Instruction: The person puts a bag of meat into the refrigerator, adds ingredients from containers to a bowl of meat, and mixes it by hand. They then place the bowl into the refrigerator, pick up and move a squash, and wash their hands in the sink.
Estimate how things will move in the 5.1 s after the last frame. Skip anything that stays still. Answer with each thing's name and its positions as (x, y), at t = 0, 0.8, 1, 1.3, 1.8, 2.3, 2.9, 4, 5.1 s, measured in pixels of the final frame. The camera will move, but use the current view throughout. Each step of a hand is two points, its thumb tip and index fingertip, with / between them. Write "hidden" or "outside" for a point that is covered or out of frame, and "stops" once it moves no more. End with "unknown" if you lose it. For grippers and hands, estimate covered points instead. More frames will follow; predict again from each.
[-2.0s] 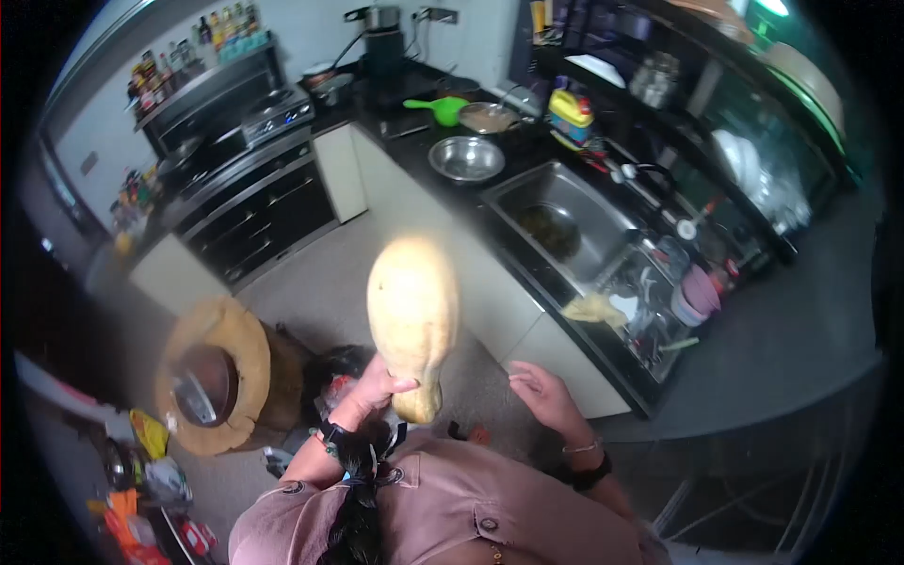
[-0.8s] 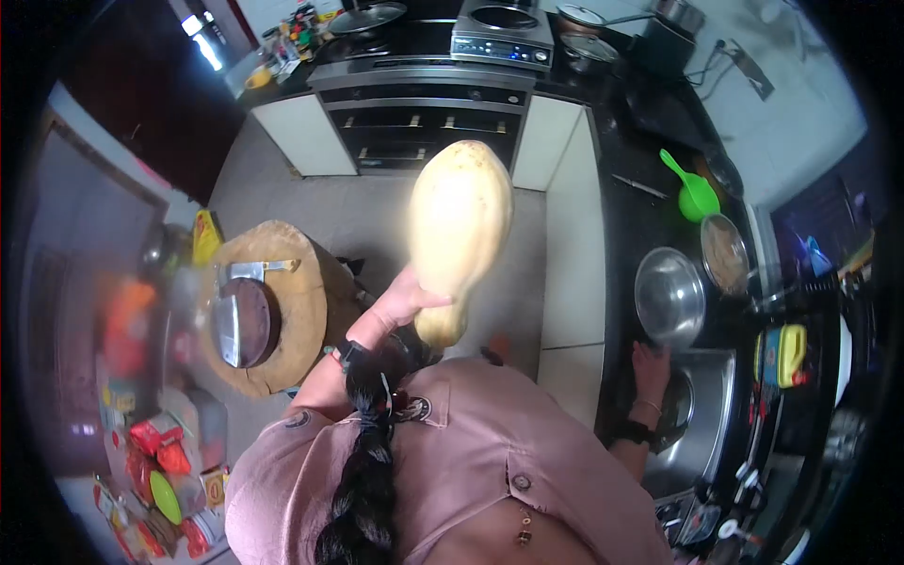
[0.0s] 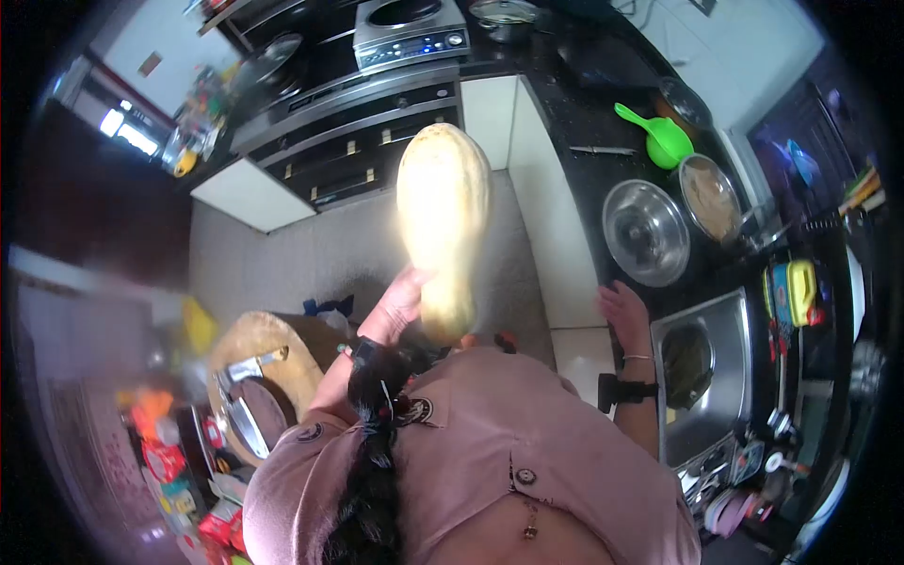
pale yellow squash: (444, 226) (590, 287) (615, 314) (635, 344) (640, 366) (665, 338) (677, 301) (665, 301) (674, 306)
left hand: (434, 266)/(457, 253) (562, 314)/(572, 319) (590, 350)/(593, 342) (612, 383)/(610, 368) (621, 391)/(629, 372) (658, 359)/(662, 336) (667, 327)/(667, 288) (651, 326)/(657, 283) (653, 334)/(677, 288)
right hand: (624, 284)/(615, 279) (603, 409)/(619, 400) (610, 366)/(633, 351) (623, 343)/(648, 324) (679, 446)/(686, 445) (668, 445)/(675, 441) (660, 429)/(669, 426) (653, 423)/(671, 425) (652, 423)/(670, 425)

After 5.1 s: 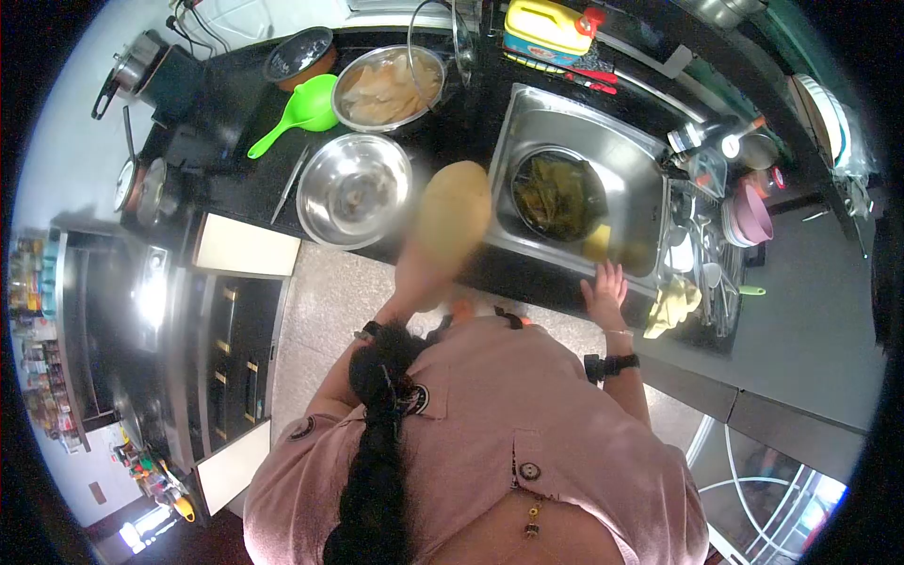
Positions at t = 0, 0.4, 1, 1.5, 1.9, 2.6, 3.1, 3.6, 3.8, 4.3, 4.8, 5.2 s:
pale yellow squash: (448, 226) (448, 228) (470, 551) outside outside outside outside outside outside outside outside outside
left hand: (464, 266)/(428, 215) (451, 267)/(412, 230) (490, 441)/(431, 436) (547, 538)/(510, 555) outside outside outside outside outside outside outside outside
right hand: (583, 281)/(600, 260) (582, 280)/(599, 259) (588, 298)/(585, 268) (535, 440)/(536, 434) (546, 542)/(544, 534) outside outside outside outside outside outside outside

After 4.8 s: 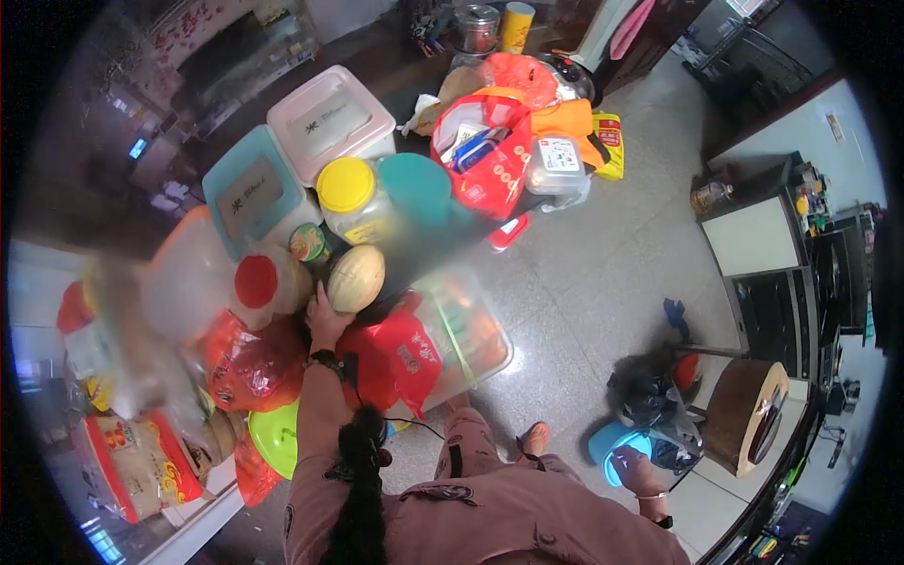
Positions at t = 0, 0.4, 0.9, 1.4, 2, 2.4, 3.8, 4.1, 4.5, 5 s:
pale yellow squash: (355, 281) (348, 274) (327, 277) stops
left hand: (352, 312)/(319, 278) (423, 314)/(418, 310) (762, 393)/(755, 405) (748, 442)/(739, 448) (694, 549)/(688, 550) (699, 561)/(694, 563) (741, 557)/(738, 559) (733, 561)/(732, 561) (732, 564)/outside (722, 560)/(723, 560)
right hand: (613, 457)/(616, 450) (656, 435)/(655, 434) (750, 446)/(764, 422) (698, 500)/(697, 498) outside outside outside outside (743, 563)/(741, 558) (733, 559)/(732, 559)

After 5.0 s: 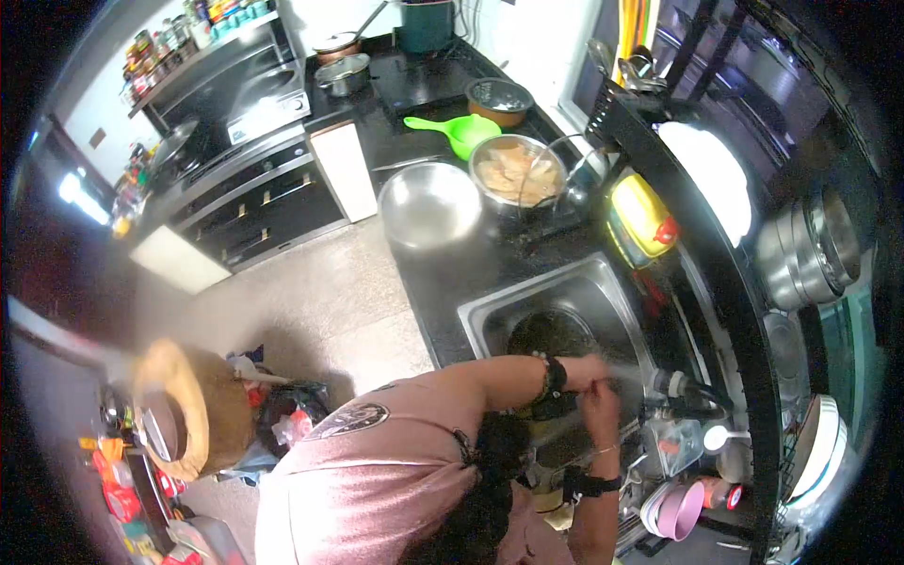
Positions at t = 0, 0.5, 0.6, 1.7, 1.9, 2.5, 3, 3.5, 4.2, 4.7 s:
left hand: (595, 384)/(601, 378) (554, 376)/(564, 372) (559, 373)/(563, 371) (401, 518)/(407, 499) (273, 507)/(266, 498) outside outside outside outside outside
right hand: (586, 383)/(593, 375) (650, 399)/(654, 392) (659, 399)/(664, 392) (523, 509)/(519, 473) (390, 506)/(385, 484) outside outside unknown

